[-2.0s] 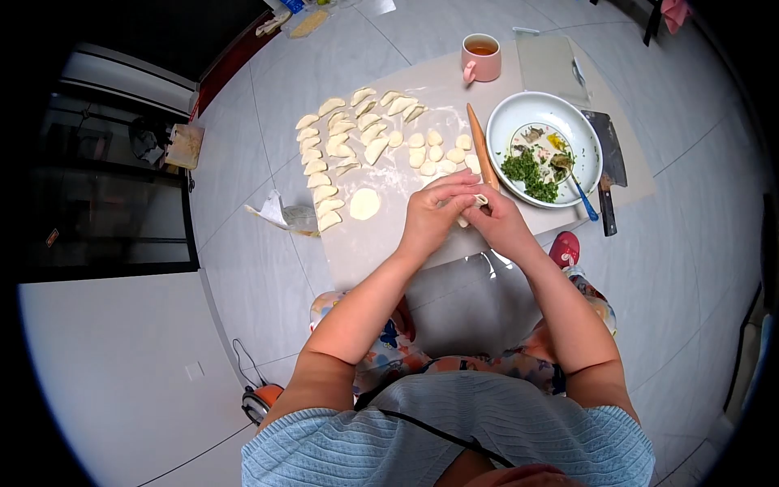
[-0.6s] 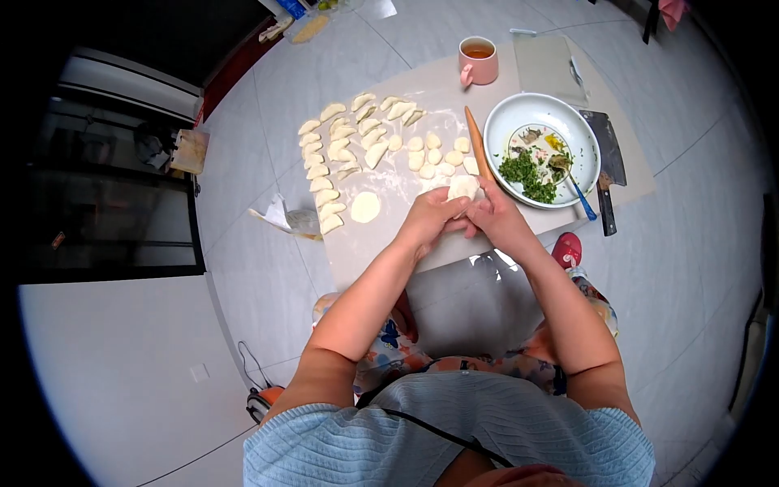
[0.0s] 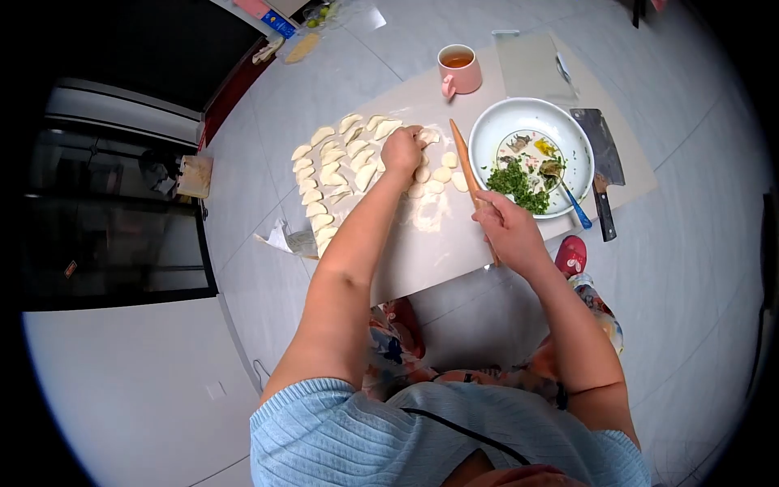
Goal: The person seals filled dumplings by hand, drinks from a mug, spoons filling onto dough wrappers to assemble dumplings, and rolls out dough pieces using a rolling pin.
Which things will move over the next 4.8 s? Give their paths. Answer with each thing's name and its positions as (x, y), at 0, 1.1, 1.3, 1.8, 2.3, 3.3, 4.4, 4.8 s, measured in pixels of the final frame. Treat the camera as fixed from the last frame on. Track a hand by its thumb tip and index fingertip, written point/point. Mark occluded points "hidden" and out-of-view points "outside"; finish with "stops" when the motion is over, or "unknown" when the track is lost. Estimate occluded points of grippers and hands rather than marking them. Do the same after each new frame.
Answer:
dumpling wrapper: (358, 233) (358, 233) (362, 235) (368, 203) (427, 227) (457, 237) (511, 190) (524, 175)
blue-handled spoon: (566, 192) (566, 192) (566, 192) (568, 182) (573, 178) (548, 204) (561, 189) (558, 183)
left hand: (421, 143)/(418, 130) (353, 229)/(351, 227) (353, 221)/(353, 221) (351, 194)/(358, 190) (417, 213)/(426, 204) (450, 225)/(464, 217) (498, 188)/(509, 172) (506, 171)/(523, 158)
right hand: (482, 216)/(480, 199) (482, 232)/(490, 217) (527, 197)/(532, 201) (586, 206)/(583, 197) (590, 198)/(588, 193) (572, 217)/(565, 212) (577, 204)/(564, 192) (576, 204)/(566, 185)

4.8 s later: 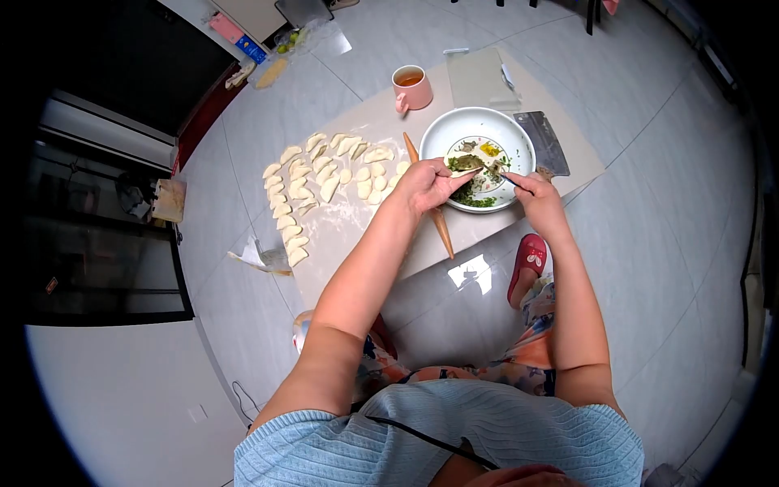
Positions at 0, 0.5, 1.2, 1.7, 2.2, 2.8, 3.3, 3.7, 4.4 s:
dumpling wrapper: (463, 168) (452, 163) (459, 165) (463, 163) (468, 162) (469, 163) (462, 160) (446, 157) (463, 164)
blue-handled spoon: (495, 172) (507, 172) (512, 165) (512, 165) (504, 165) (500, 164) (497, 171) (505, 169) (500, 172)
left hand: (450, 169)/(465, 157) (441, 169)/(446, 152) (439, 149)/(459, 146) unknown

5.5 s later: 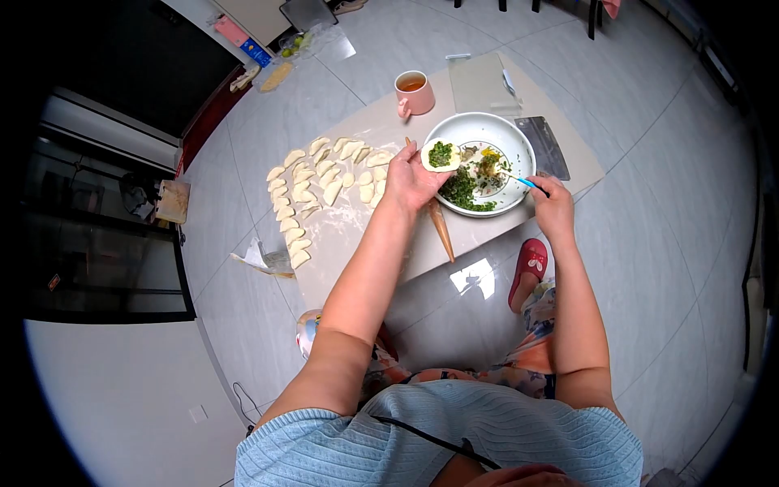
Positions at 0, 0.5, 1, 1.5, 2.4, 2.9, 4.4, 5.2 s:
dumpling wrapper: (441, 156) (449, 160) (462, 166) (454, 164) (453, 224) (413, 216) (406, 225) (407, 207)
blue-handled spoon: (514, 178) (506, 174) (508, 170) (519, 181) (501, 197) stops
left hand: (415, 143)/(442, 140) (426, 145)/(450, 140) (439, 149)/(465, 146) (432, 150)/(456, 146) (438, 196)/(456, 195) (391, 229)/(395, 215) (395, 225)/(400, 217) (394, 220)/(394, 200)
right hand: (533, 189)/(529, 178) (527, 187)/(523, 177) (528, 184)/(523, 175) (540, 191)/(535, 183) (480, 183)/(440, 193) (439, 179)/(405, 194) (397, 237)/(393, 188) (396, 219)/(397, 208)

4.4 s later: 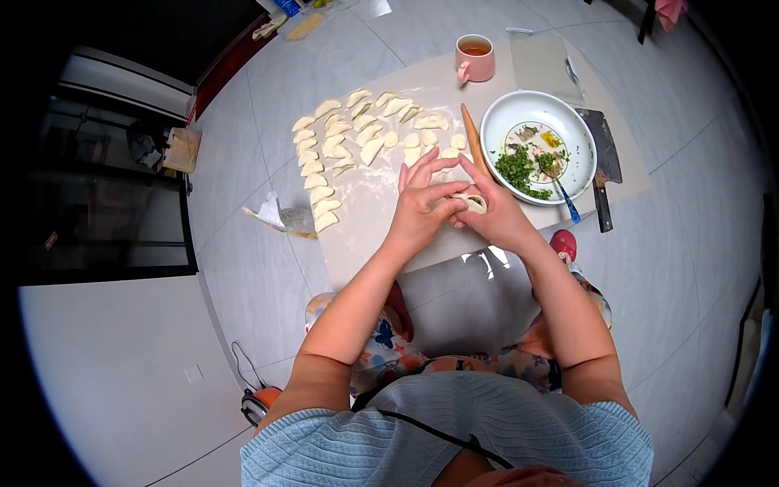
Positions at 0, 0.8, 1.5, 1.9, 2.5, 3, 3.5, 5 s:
dumpling wrapper: (470, 203) (472, 183) (467, 194) (471, 203) (470, 212) (473, 186) (455, 181) (451, 197)
left hand: (458, 201)/(465, 193) (456, 195)/(458, 172) (455, 191)/(458, 189) (454, 199)/(460, 191) (462, 205)/(468, 206) (453, 183)/(455, 167) (462, 192)/(461, 173) (468, 201)/(470, 181)
right hand: (458, 215)/(459, 158) (460, 195)/(460, 182) (455, 210)/(456, 204) (457, 215)/(449, 208) (459, 225)/(446, 215) (465, 198)/(460, 184) (467, 190)/(465, 170) (469, 195)/(463, 177)

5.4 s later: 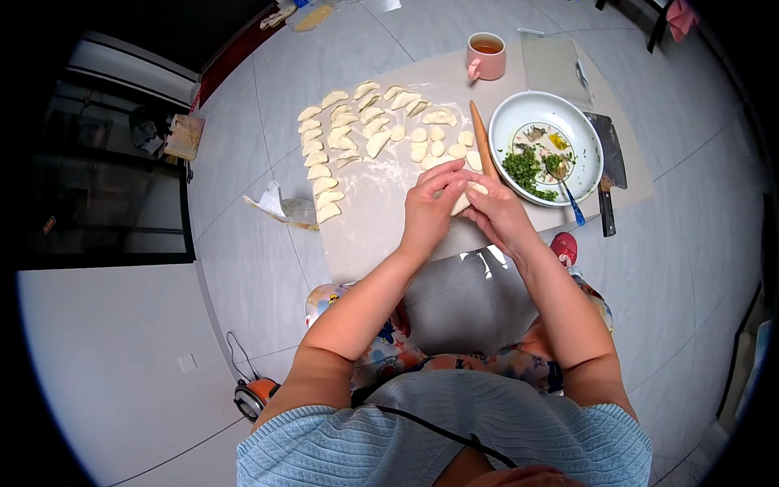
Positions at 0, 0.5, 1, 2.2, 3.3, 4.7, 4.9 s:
dumpling wrapper: (466, 197) (461, 201) (458, 209) (436, 93) (449, 99) stops
small dough piece: (419, 151) (419, 151) (419, 151) (419, 151) (390, 183) hidden hidden
small dough piece: (437, 149) (437, 149) (437, 149) (437, 149) (409, 185) hidden hidden
small dough piece: (430, 162) (430, 162) (430, 162) (430, 162) (406, 201) hidden hidden
left hand: (462, 184)/(468, 174) (456, 182)/(464, 179) (460, 180)/(468, 176) (439, 99)/(437, 89) (400, 202)/(391, 181) (454, 166)/(437, 139) (455, 178)/(446, 151)
right hand: (468, 193)/(456, 173) (460, 199)/(449, 190) (457, 203)/(447, 205) (471, 201)/(472, 172) (538, 177)/(533, 155) (565, 169)/(560, 150) (571, 169)/(567, 148)

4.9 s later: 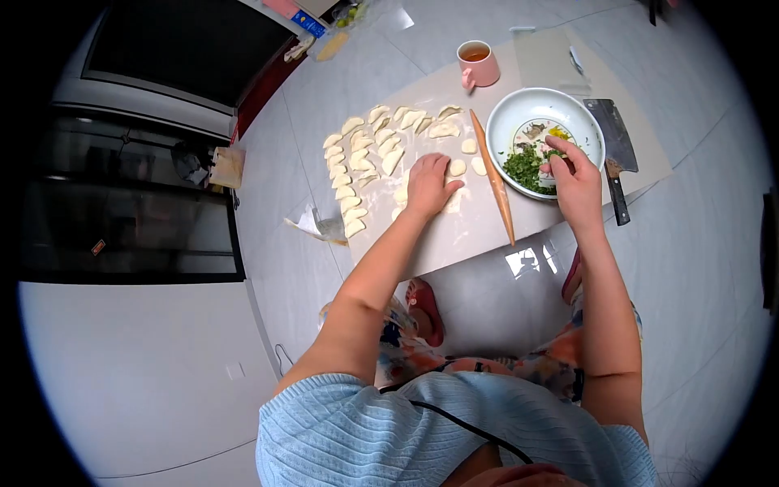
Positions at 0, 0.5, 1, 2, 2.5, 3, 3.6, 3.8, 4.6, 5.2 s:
wooden rolling pin: (494, 177) (494, 177) (494, 177) (475, 159) (485, 144) (499, 118) (504, 103) (507, 100) (506, 103) (495, 107)
small dough piece: (456, 167) hidden hidden hidden (428, 232) (428, 232) (428, 231) (426, 234) (395, 232) (395, 232)
small dough piece: (480, 166) (473, 173) (464, 179) (451, 201) (451, 201) (451, 201) (451, 201) (451, 201) (430, 230) hidden
left hand: (461, 185)/(449, 161) (474, 181)/(469, 167) (464, 191)/(461, 173) (462, 237)/(452, 206) (419, 225)/(419, 214) (457, 210)/(435, 181) (417, 208)/(418, 199) (429, 239)/(432, 232) (432, 235)/(426, 225) (442, 217)/(431, 197)
right hand: (554, 158)/(548, 138) (562, 156)/(556, 137) (591, 145)/(585, 128) (482, 189)/(488, 158) (499, 188)/(505, 154) (508, 173)/(517, 139) (513, 162)/(523, 131) (516, 160)/(523, 133) (512, 157)/(523, 127) (503, 160)/(511, 130)

